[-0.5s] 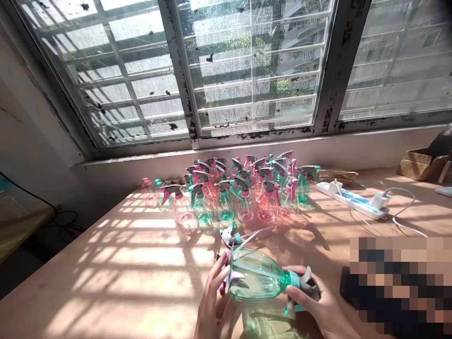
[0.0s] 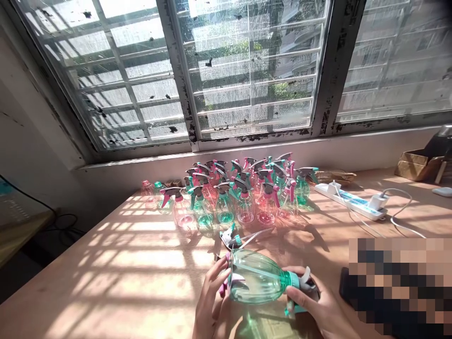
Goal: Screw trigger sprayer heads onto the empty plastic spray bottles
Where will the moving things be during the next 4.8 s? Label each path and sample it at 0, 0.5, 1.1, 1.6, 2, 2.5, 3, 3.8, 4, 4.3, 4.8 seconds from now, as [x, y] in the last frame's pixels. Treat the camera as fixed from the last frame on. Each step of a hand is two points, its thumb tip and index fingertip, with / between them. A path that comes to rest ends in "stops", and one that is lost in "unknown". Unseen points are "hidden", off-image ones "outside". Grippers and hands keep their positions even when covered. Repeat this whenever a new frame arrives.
left hand: [231, 295]/[233, 270] [232, 292]/[228, 267] [236, 296]/[230, 266] [252, 316]/[231, 270] [236, 299]/[232, 272] [244, 305]/[233, 270] [246, 311]/[233, 269] [236, 300]/[234, 276] [239, 306]/[229, 276] [233, 299]/[232, 274] [234, 301]/[234, 275]
right hand: [286, 284]/[283, 273] [285, 289]/[281, 274] [290, 288]/[284, 274] [288, 289]/[283, 276] [289, 283]/[284, 274] [289, 285]/[284, 273] [287, 288]/[283, 276] [290, 284]/[285, 276] [288, 286]/[285, 277] [289, 285]/[286, 277] [292, 286]/[286, 282]

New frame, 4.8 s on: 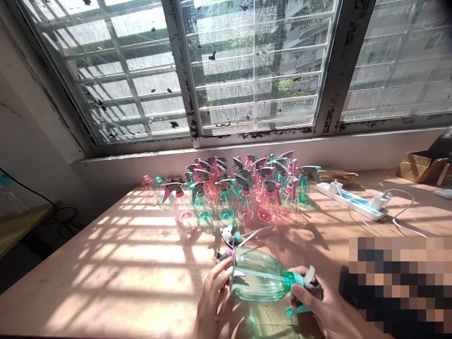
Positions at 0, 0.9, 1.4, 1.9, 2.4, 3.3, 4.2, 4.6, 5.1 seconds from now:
left hand: [235, 297]/[235, 271] [235, 293]/[230, 265] [243, 303]/[232, 268] [232, 293]/[236, 274] [237, 295]/[235, 268] [245, 304]/[236, 274] [244, 304]/[234, 271] [239, 297]/[233, 267] [238, 293]/[234, 264]
right hand: [293, 283]/[287, 279] [283, 295]/[281, 280] [286, 293]/[283, 278] [288, 288]/[285, 275] [288, 291]/[284, 276] [288, 287]/[286, 273] [286, 289]/[285, 273] [289, 284]/[286, 271] [289, 285]/[286, 271]

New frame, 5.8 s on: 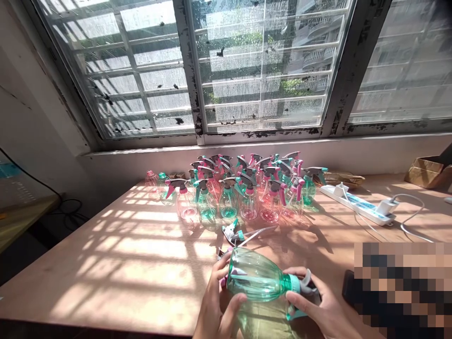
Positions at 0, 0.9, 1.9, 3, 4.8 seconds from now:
green ribbed plastic bottle: [256, 276] [256, 276] [255, 274] [254, 279] [316, 204]
teal and grey trigger sprayer head: [305, 292] [305, 291] [304, 291] [306, 301] [329, 183]
left hand: [240, 295]/[236, 267] [241, 295]/[236, 269] [236, 288]/[232, 268] [239, 315]/[223, 259] [249, 316]/[244, 272]
right hand: [288, 291]/[285, 275] [287, 289]/[285, 273] [286, 292]/[283, 275] [287, 306]/[279, 289] [314, 179]/[329, 177]

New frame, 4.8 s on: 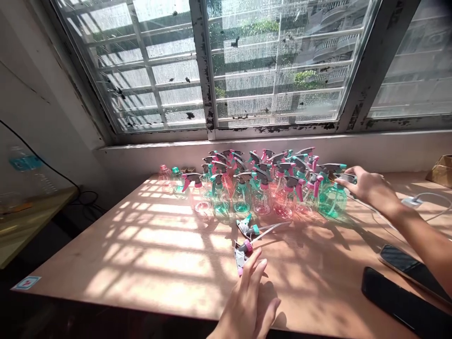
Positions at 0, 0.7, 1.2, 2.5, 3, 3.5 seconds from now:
pale green clear plastic bottle: [177, 180] [177, 180] [177, 180] [170, 189] [190, 228] [213, 223]
teal and grey trigger sprayer head: [247, 227] [247, 227] [247, 227] [244, 227] [243, 235] [366, 251]
left hand: [270, 303]/[265, 262] [267, 299]/[265, 263] [229, 251]/[226, 233] [178, 196]/[174, 191] [171, 236]/[170, 218] [210, 235]/[208, 211]
right hand: [332, 175]/[346, 173] [286, 221]/[279, 215] [282, 228]/[276, 220] [245, 236]/[240, 222] [253, 254]/[240, 231] [372, 260]/[383, 236]

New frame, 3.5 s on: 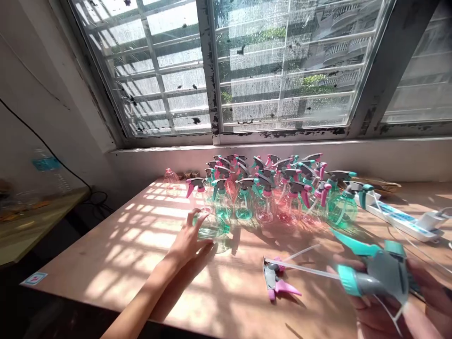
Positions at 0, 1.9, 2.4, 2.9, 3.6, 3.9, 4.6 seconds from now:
pale green clear plastic bottle: [213, 229] [271, 281] [274, 279] [271, 273] [272, 276] [270, 274] [268, 277]
teal and grey trigger sprayer head: [378, 270] [333, 294] [335, 300] [337, 307] [336, 308] [334, 305] [332, 310]
left hand: [209, 241]/[209, 216] [267, 306]/[251, 255] [263, 296]/[249, 250] [248, 284]/[246, 257] [268, 306]/[254, 259] [255, 284]/[250, 259] [263, 295]/[254, 263]
right hand: [385, 282]/[399, 255] [304, 301]/[303, 299] unknown

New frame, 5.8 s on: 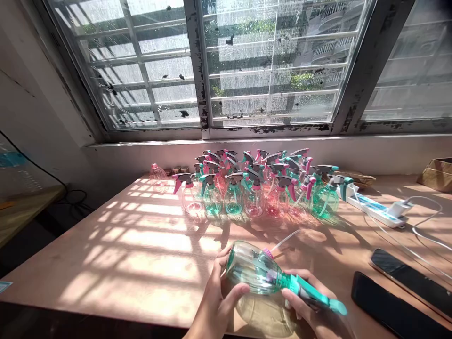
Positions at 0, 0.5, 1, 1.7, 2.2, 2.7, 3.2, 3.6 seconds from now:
teal and grey trigger sprayer head: [313, 294] [316, 292] [326, 293] [318, 295] [316, 296] [315, 298] stops
left hand: [244, 280]/[238, 253] [242, 280]/[241, 257] [246, 287]/[244, 262] [247, 291]/[239, 259] [250, 289]/[239, 254] [251, 290]/[238, 248] [239, 281]/[236, 266] [245, 285]/[240, 263]

